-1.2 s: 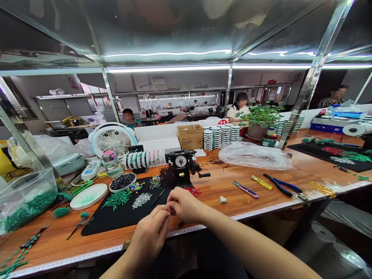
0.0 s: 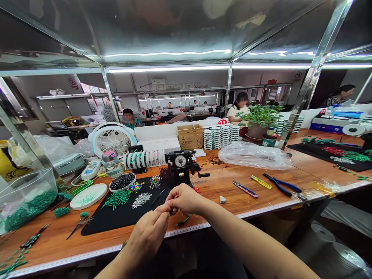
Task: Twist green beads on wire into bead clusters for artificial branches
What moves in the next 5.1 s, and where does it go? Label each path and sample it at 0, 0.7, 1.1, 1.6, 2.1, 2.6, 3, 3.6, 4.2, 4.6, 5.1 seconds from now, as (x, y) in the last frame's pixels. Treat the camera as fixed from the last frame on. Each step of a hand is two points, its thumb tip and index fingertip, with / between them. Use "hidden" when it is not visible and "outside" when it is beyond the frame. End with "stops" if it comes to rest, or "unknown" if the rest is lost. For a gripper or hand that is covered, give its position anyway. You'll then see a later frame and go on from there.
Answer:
dark cord with green beads: (173, 211) (168, 207) (176, 208) (178, 208) (178, 219) (179, 215) (177, 209) (177, 211) (176, 210) (176, 210) (181, 218)
left hand: (165, 220)/(173, 216) (163, 215)/(169, 218) (174, 204)/(178, 208) (178, 207)/(180, 212) (182, 218)/(178, 226) (180, 213)/(179, 216) (173, 207)/(173, 212) (176, 209)/(176, 216) (176, 208)/(176, 215) (176, 210)/(176, 217) (182, 214)/(180, 220)
right hand: (169, 204)/(166, 208) (174, 219)/(165, 220) (178, 200)/(178, 204) (179, 199)/(181, 203) (180, 219)/(180, 218) (178, 207)/(182, 210) (185, 197)/(184, 199) (177, 206)/(180, 209) (179, 214)/(183, 212) (178, 214)/(182, 213) (182, 216)/(185, 214)

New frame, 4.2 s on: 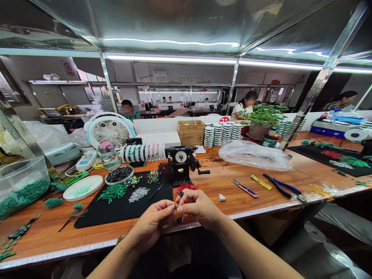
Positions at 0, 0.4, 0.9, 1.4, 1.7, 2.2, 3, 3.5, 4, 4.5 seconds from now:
dark cord with green beads: (176, 207) (176, 208) (180, 215) (183, 213) (180, 215) (175, 215) (172, 231) (174, 231) (171, 235) (168, 241)
left hand: (175, 206)/(174, 213) (175, 207)/(174, 214) (181, 211)/(179, 217) (184, 213)/(179, 220) (181, 212)/(178, 219) (179, 222)/(176, 231) (174, 245)/(172, 249) (175, 246)/(174, 249) (177, 260)/(170, 273) (166, 244)/(164, 249)
right hand: (178, 212)/(182, 210) (178, 212)/(181, 211) (181, 214)/(184, 212) (183, 205)/(185, 205) (179, 210)/(182, 210) (174, 220)/(180, 222) (171, 244)/(179, 239) (171, 246)/(180, 241) (174, 263)/(179, 256) (170, 248)/(168, 253)

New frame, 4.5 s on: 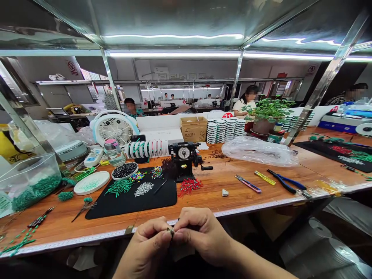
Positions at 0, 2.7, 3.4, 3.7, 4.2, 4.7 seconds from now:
dark cord with green beads: (172, 231) hidden hidden hidden (180, 237) (180, 239)

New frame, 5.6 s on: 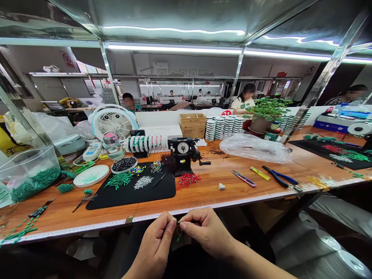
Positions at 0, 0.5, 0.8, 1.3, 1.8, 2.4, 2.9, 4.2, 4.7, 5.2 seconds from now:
right hand: (180, 224)/(177, 233) (181, 223)/(178, 230) (181, 224)/(179, 231) (181, 225)/(179, 230) (182, 225)/(179, 233) (182, 223)/(178, 232) (183, 225)/(178, 232) (183, 223)/(179, 221) unknown

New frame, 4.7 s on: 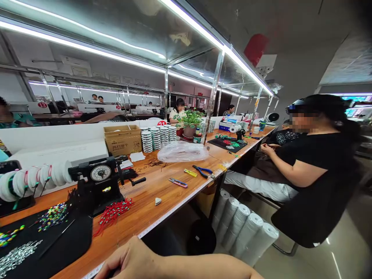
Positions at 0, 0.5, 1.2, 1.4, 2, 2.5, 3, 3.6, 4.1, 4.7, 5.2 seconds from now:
long thin needle tool: (58, 239) (58, 239) (58, 239) (58, 239) (58, 239) (58, 239) (58, 239) (61, 240) outside outside outside

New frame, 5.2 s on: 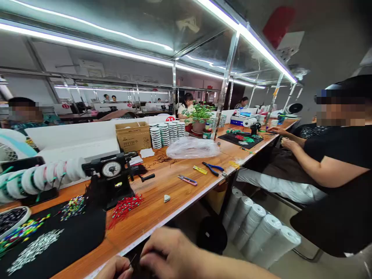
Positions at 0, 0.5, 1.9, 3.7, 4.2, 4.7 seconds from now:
dark cord with green beads: outside (110, 264) outside outside (133, 232) (152, 204)
blue-handled pliers: (213, 168) (213, 168) outside (132, 273) (189, 181) (210, 169)
long thin needle tool: outside (91, 257) outside outside hidden hidden
right hand: (147, 252)/(145, 248) (213, 170)/(216, 170) outside outside (188, 191)/(191, 199) (191, 175)/(193, 174)

